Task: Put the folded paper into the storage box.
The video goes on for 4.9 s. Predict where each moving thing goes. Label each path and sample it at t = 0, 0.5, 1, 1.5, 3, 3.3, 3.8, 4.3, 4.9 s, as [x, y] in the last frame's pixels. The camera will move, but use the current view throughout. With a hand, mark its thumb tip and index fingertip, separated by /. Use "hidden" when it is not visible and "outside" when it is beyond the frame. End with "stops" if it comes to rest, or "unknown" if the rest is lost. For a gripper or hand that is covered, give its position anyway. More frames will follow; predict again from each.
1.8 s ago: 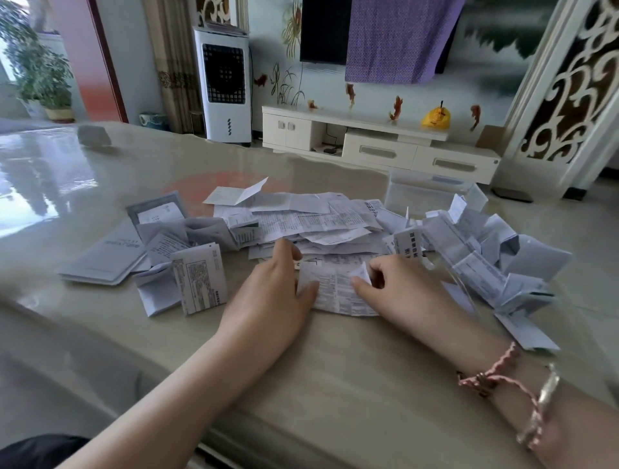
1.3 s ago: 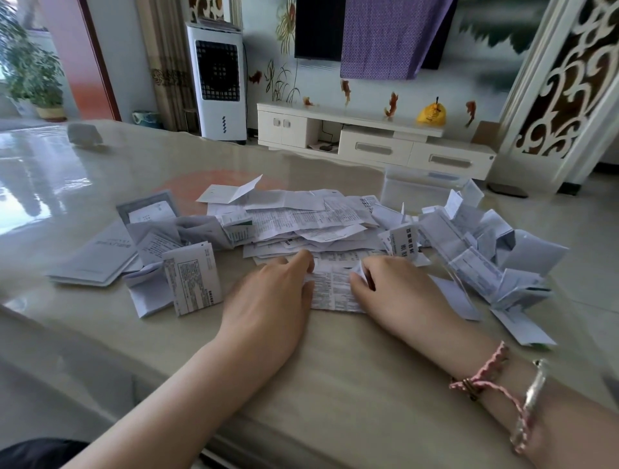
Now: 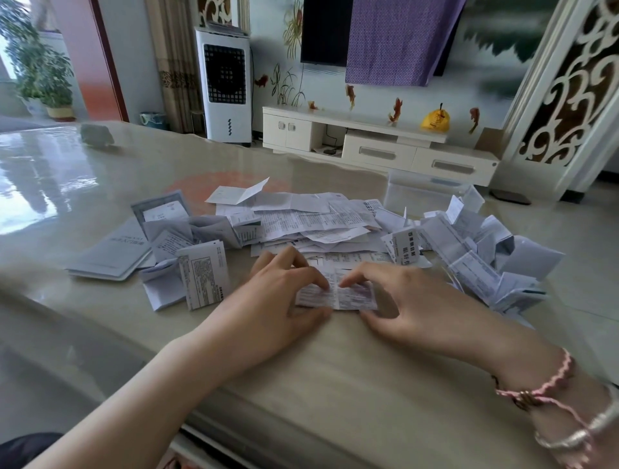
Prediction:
small printed paper leaflet: [336, 292] [338, 293] [327, 289] [327, 292] [417, 187] [405, 207] stops
white paper slip with logo: [289, 202] [289, 202] [289, 202] [289, 202] [289, 202] [289, 202] [289, 202] [286, 199] [338, 271]
left hand: [335, 309]/[337, 285] [312, 297]/[333, 295] [316, 292]/[303, 298] [314, 293]/[314, 280] [320, 227]/[325, 221] [319, 229]/[321, 221] [300, 226]/[309, 217] [281, 227]/[291, 215] [289, 276]/[313, 266]
right hand: [357, 305]/[334, 283] [343, 308]/[330, 293] [334, 284]/[335, 283] [317, 296]/[325, 254] [435, 178]/[430, 178] [429, 197]/[424, 198] [354, 187]/[353, 188] [312, 189]/[305, 198] [355, 289]/[340, 260]

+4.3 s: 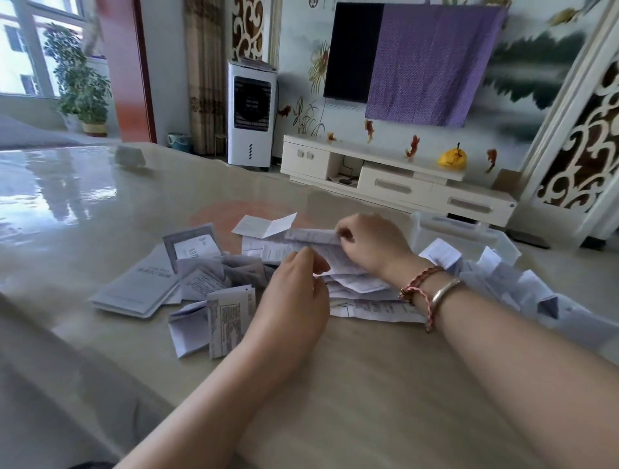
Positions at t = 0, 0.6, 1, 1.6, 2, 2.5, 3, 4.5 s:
white paper slip with logo: [317, 240] [378, 331] [369, 341] [366, 344] [371, 345] [363, 354] [365, 351] [363, 336]
left hand: [314, 273]/[325, 260] [321, 328]/[350, 321] [363, 341]/[336, 352] [348, 327]/[339, 310] [347, 329]/[345, 315] [355, 344]/[362, 328] [325, 335]/[336, 316] [328, 302]/[334, 309]
right hand: [343, 231]/[335, 239] [393, 350]/[379, 317] [389, 338]/[390, 351] [385, 330]/[411, 350] [374, 372]/[364, 332] [389, 358]/[383, 360] [357, 347]/[348, 319] [378, 333]/[369, 327]

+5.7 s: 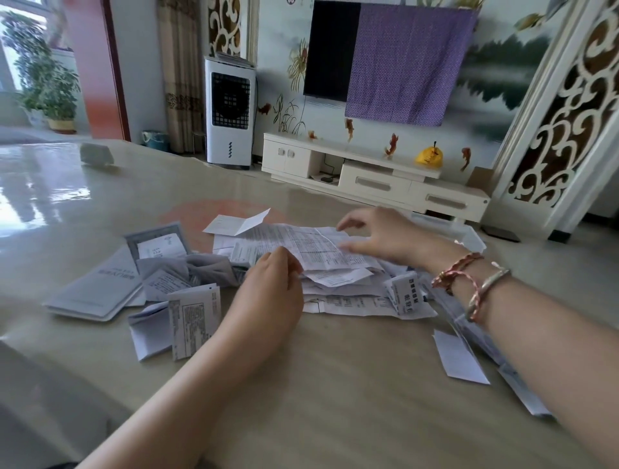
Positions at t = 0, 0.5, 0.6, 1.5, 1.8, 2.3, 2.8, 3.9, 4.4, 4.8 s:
large medicine instruction sheet: [300, 246] [288, 242] [290, 242] [323, 257] [348, 282] [355, 323] [368, 339] [344, 286] [339, 312] [349, 310]
left hand: [289, 264]/[298, 264] [278, 276]/[284, 266] [280, 276]/[285, 266] [291, 253]/[276, 246] [297, 250]/[291, 267] [295, 287]/[314, 285] [333, 314]/[342, 318] [318, 301]/[283, 257] [323, 310]/[301, 295] [360, 359]/[341, 306]
right hand: [337, 246]/[337, 231] [305, 255]/[299, 259] [314, 248]/[308, 251] [373, 253]/[363, 232] [398, 269]/[386, 263] [384, 326]/[367, 297] [402, 352]/[378, 333] [405, 267]/[425, 289] [392, 302]/[402, 284] [382, 345]/[350, 301]

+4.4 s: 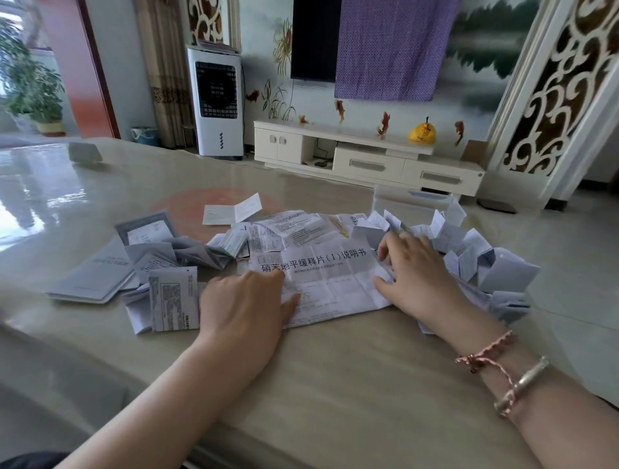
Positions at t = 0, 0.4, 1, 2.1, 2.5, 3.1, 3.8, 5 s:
large medicine instruction sheet: [322, 282] [330, 279] [331, 281] [333, 287] [338, 288] [338, 297] [334, 306] [333, 291]
left hand: [305, 280]/[285, 269] [340, 321]/[324, 277] [311, 265]/[311, 269] [328, 317]/[329, 294] [330, 319]/[344, 320] [312, 308]/[309, 304] [336, 322]/[323, 294] [320, 287]/[303, 306]
right hand: [373, 271]/[381, 254] [362, 308]/[330, 270] [369, 258]/[366, 258] [376, 276]/[356, 269] [349, 272]/[360, 213] [342, 285]/[332, 274] [321, 318]/[337, 261] [336, 284]/[341, 283]

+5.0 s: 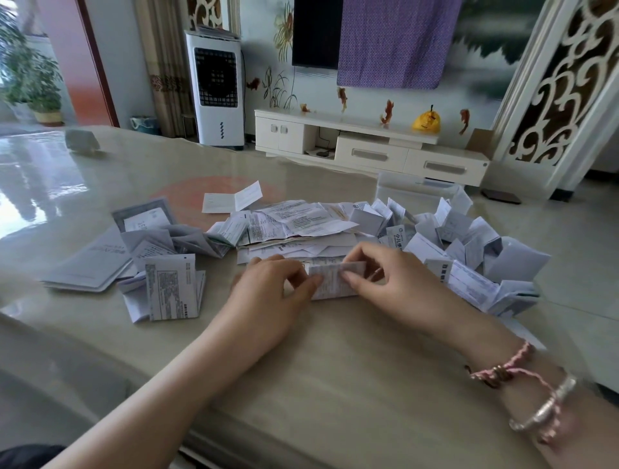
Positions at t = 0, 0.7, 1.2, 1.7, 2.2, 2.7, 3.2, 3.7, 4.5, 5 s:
large medicine instruction sheet: [336, 279] [332, 279] [333, 280] [320, 279] [373, 179] [347, 204] [359, 198] stops
paper leaflet with blank back: [314, 219] [314, 219] [314, 219] [314, 219] [309, 218] [302, 225] [312, 258] [318, 253] [323, 289] [325, 300]
left hand: [322, 276]/[305, 295] [320, 271]/[313, 266] [327, 277]/[315, 269] [292, 265]/[310, 257] [316, 245]/[322, 229] [292, 244]/[298, 225] [297, 284]/[319, 251] [302, 260]/[292, 263] [302, 281]/[319, 262] [323, 288]/[319, 279]
right hand: [338, 272]/[343, 272] [317, 283]/[340, 256] [362, 282]/[359, 264] [333, 279]/[323, 277] [400, 175]/[377, 177] [358, 191]/[345, 198] [331, 292]/[323, 265] [344, 257]/[339, 248] [334, 278]/[336, 248] [328, 307]/[311, 281]

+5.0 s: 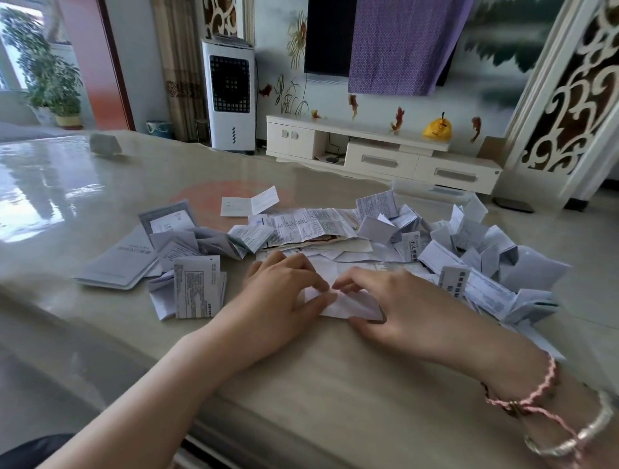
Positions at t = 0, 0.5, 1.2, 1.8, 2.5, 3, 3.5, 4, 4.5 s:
paper leaflet with blank back: [346, 303] [344, 277] [342, 276] [344, 277] [335, 284] [335, 286] [334, 286] [345, 293] [347, 289]
left hand: [341, 292]/[336, 283] [319, 274]/[310, 277] [320, 268]/[316, 249] [313, 270]/[320, 265] [305, 282]/[329, 281] [319, 287]/[322, 274] [331, 288]/[317, 263] [331, 291]/[327, 284] [332, 286]/[326, 277]
right hand: [346, 310]/[330, 284] [359, 275]/[366, 284] [347, 276]/[365, 245] [353, 288]/[333, 260] [351, 291]/[332, 289] [346, 286]/[339, 276] [330, 291]/[329, 273] [335, 295]/[349, 275] [338, 281]/[349, 274]

